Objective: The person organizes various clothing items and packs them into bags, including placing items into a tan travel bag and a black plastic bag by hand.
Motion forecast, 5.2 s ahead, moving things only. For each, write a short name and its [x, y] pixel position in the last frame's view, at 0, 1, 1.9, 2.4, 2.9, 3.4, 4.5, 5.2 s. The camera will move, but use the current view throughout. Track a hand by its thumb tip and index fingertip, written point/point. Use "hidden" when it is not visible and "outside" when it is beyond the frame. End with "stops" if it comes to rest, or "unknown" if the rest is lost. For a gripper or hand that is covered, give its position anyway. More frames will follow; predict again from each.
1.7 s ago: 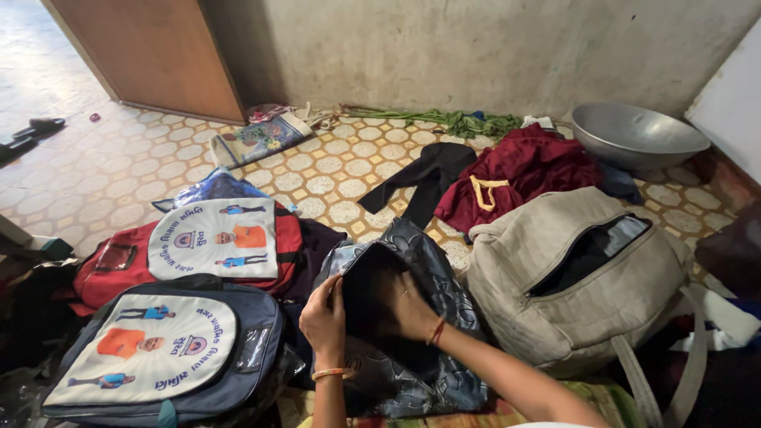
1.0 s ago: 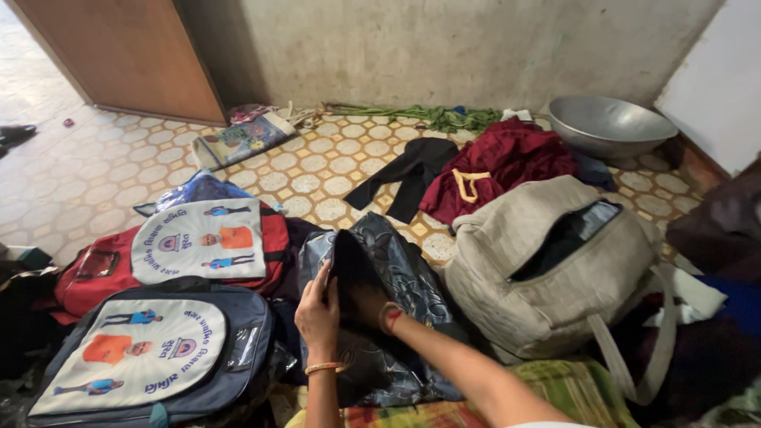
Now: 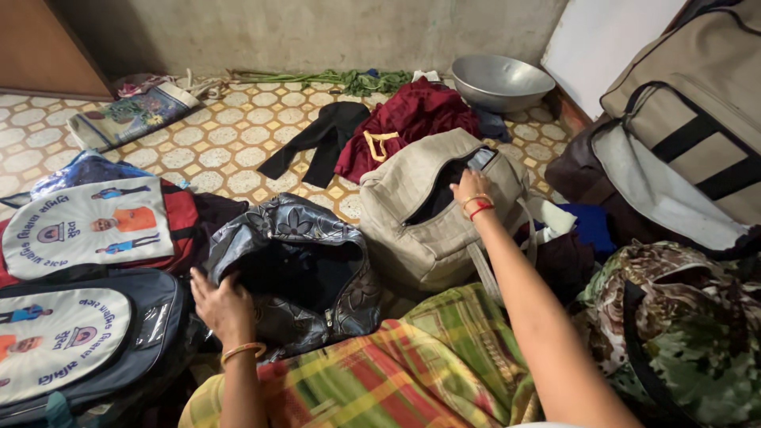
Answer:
folded black and blue clothes: [438, 196] [437, 180] [481, 161] [438, 99] [278, 268] [297, 261] [276, 260] [276, 260]
left hand: [235, 285]/[234, 274] [237, 275]/[229, 258] [236, 271]/[225, 252] [239, 269]/[226, 253] [234, 285]/[219, 259] [243, 276]/[224, 249] [233, 284]/[211, 250] [230, 277]/[199, 244]
right hand: [447, 183]/[462, 173] [433, 188]/[444, 172] [491, 181]/[518, 171] [484, 80]/[483, 84] [318, 271]/[305, 247] [324, 276]/[318, 269] [347, 249]/[364, 232] [289, 246]/[294, 247]

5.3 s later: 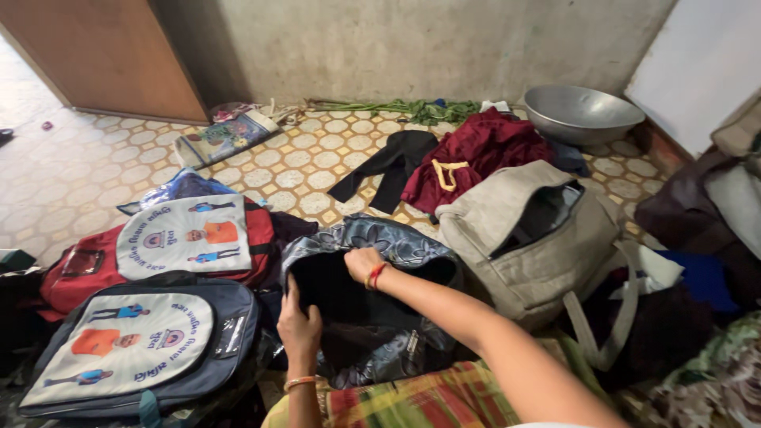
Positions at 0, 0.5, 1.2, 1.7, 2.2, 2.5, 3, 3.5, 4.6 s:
beige backpack: [529, 243] [529, 243] [529, 243] [529, 243] [529, 243] [529, 243] [532, 262] [534, 253] [534, 253]
folded black and blue clothes: [342, 291] [358, 281] [353, 278] [348, 276] [371, 290] stops
folded white and grey clothes: [564, 200] [564, 200] [564, 200] [564, 200] [564, 200] [564, 200] [564, 200] [564, 200] [579, 199]
left hand: [312, 307]/[288, 271] [326, 308]/[306, 265] [325, 312]/[305, 270] [329, 310]/[303, 267] [328, 312]/[300, 268] [330, 312]/[301, 270] [335, 312]/[305, 274] [337, 311]/[310, 272] [341, 310]/[316, 270]
right hand: [352, 270]/[355, 267] [337, 268]/[349, 235] [363, 328]/[365, 320] [369, 328]/[364, 302] [413, 321]/[430, 305] [444, 293]/[459, 285] [544, 272]/[552, 269] [513, 230]/[523, 212] [532, 222]/[535, 222]

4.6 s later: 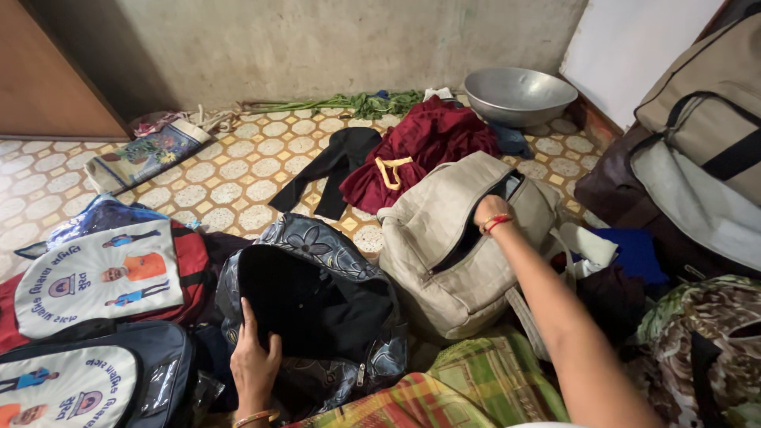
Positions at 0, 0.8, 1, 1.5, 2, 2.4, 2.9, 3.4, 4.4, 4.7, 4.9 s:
dark floral-patterned shiny bag: [312, 311] [310, 306] [311, 312] [310, 316] [315, 314] [308, 315] [293, 310] [293, 324] [293, 313] [295, 311] [300, 313]
folded white and grey clothes: [508, 190] [506, 185] [508, 190] [537, 229] [609, 238] [613, 183] [288, 377] [263, 301] [293, 277] [289, 284] [300, 278]
left hand: [275, 335]/[240, 297] [270, 334]/[236, 297] [268, 334]/[235, 299] [266, 336]/[230, 302] [267, 336]/[229, 304] [245, 321]/[239, 296] [229, 332]/[206, 301] [224, 328]/[198, 292] [235, 327]/[218, 286] [247, 324]/[235, 282] [243, 322]/[225, 284]
right hand: [476, 211]/[479, 210] [457, 197]/[463, 181] [468, 206]/[471, 199] [528, 235]/[544, 227] [610, 240]/[599, 230] [621, 206]/[609, 194] [335, 319]/[323, 306] [296, 311]/[280, 307] [271, 315]/[264, 304] [249, 313]/[247, 298] [264, 303]/[265, 295]

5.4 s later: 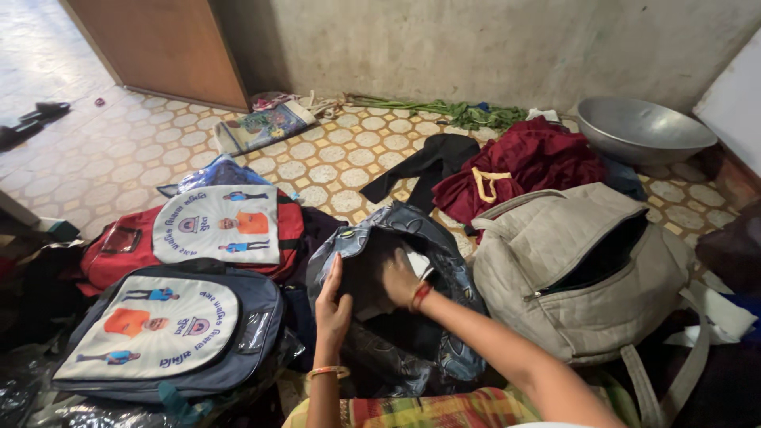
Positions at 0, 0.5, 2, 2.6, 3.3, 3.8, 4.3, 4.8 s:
dark floral-patterned shiny bag: [396, 300] [398, 303] [404, 311] [395, 311] [398, 304] [413, 315] stops
beige backpack: [580, 273] [580, 273] [580, 273] [580, 273] [574, 291] stops
folded white and grey clothes: [398, 271] [393, 264] [380, 272] stops
black garment: [604, 256] [604, 256] [604, 256] [604, 256] [604, 256] [604, 256] [631, 266] [701, 241]
left hand: [347, 297]/[339, 255] [342, 298]/[331, 255] [348, 323]/[331, 290] [333, 328]/[326, 295] [348, 327]/[340, 297] [396, 330]/[391, 300] [489, 352]/[509, 325] [488, 372]/[509, 341]
right hand: [387, 284]/[382, 268] [358, 288]/[349, 263] [466, 261]/[474, 263] [616, 228]/[615, 236] [591, 342]/[593, 339] [572, 289]/[599, 256] [600, 270]/[600, 264] [716, 258]/[728, 241]

